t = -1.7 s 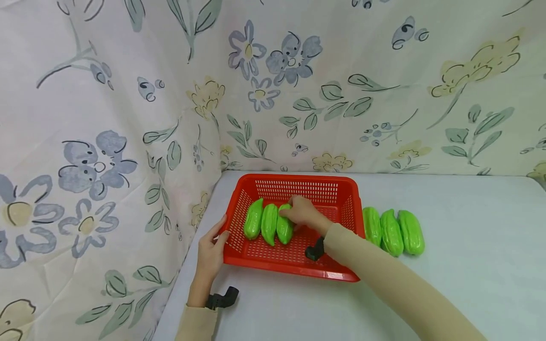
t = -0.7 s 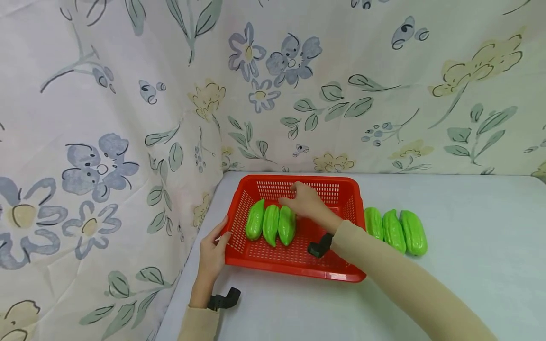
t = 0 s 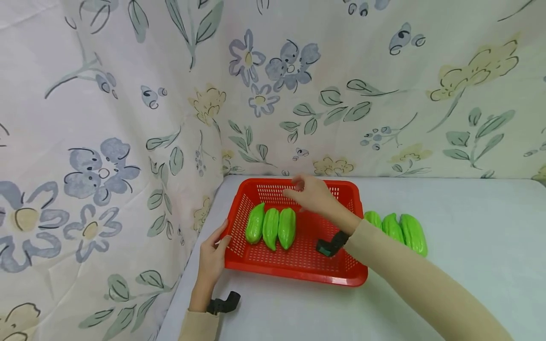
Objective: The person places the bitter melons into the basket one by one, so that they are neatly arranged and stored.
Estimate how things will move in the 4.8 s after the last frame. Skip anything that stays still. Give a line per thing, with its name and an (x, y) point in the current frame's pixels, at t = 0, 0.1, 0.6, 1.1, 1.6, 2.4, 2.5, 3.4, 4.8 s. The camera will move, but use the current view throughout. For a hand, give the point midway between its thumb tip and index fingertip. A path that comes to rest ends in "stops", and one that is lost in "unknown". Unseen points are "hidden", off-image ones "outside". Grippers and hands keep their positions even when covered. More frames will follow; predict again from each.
green bitter melon: (414, 234) (414, 234) (414, 234) (414, 234) (414, 234) (414, 234) (414, 234) (412, 236) (434, 207)
right hand: (287, 188) (290, 188) (315, 185) (342, 184) (387, 184) (424, 199) (421, 204) (409, 221) (436, 187)

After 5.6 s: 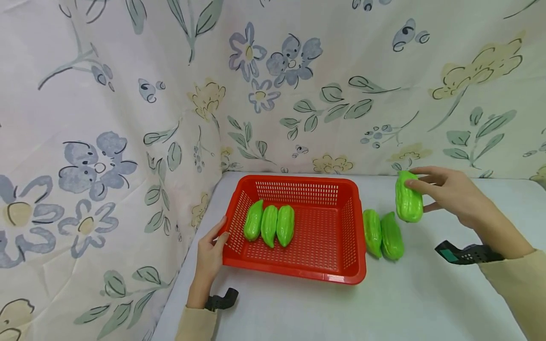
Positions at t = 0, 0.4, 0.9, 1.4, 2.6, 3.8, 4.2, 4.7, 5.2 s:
green bitter melon: (409, 197) (362, 201) (327, 204) (302, 209) (300, 223) stops
right hand: (409, 178) (360, 182) (325, 188) (299, 194) (298, 209) (299, 200) (300, 192) (311, 188) (324, 187)

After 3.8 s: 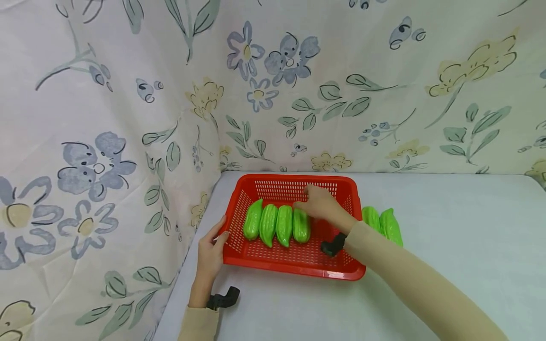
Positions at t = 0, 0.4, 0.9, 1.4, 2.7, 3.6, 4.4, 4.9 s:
green bitter melon: (391, 227) (391, 227) (391, 227) (391, 227) (391, 227) (396, 233) (400, 230) (410, 217)
right hand: (299, 198) (299, 191) (310, 186) (323, 185) (399, 193) (385, 223) (390, 218) (401, 205)

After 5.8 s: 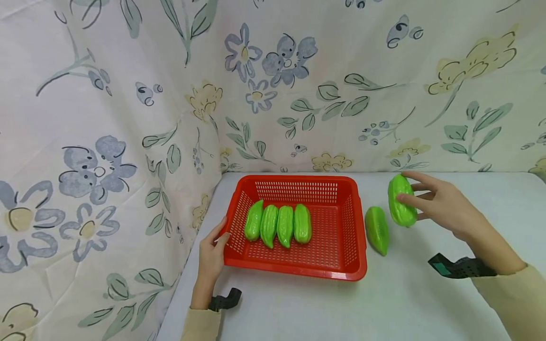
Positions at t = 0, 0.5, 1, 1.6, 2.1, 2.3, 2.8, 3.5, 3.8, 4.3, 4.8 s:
green bitter melon: (402, 200) (370, 200) (342, 199) (315, 202) (317, 210) (318, 215) (317, 221) stops
right hand: (400, 186) (366, 185) (337, 185) (310, 189) (311, 198) (312, 204) (310, 211) (311, 208) (313, 201) (313, 197) (320, 194)

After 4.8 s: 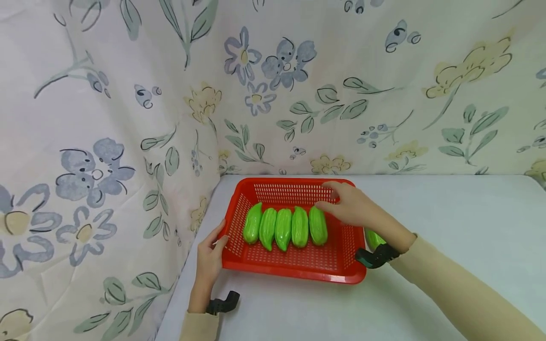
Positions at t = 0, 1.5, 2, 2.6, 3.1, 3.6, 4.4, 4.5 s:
green bitter melon: (375, 238) (375, 238) (375, 238) (375, 238) (378, 230) (381, 224) (390, 207) (390, 207)
right hand: (319, 196) (375, 191) (381, 198) (373, 213) (369, 216) (373, 208) (382, 190) (382, 190)

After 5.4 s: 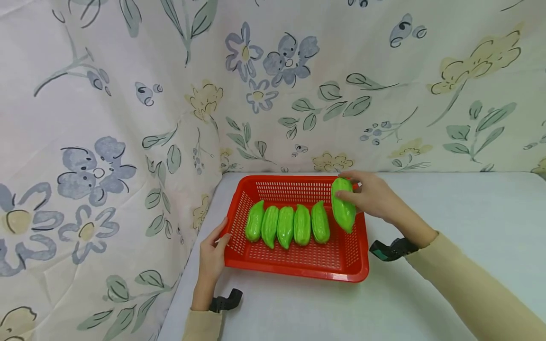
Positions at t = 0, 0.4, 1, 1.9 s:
green bitter melon: (343, 205) (339, 205) (335, 215) (336, 229)
right hand: (338, 186) (332, 185) (327, 201) (325, 203)

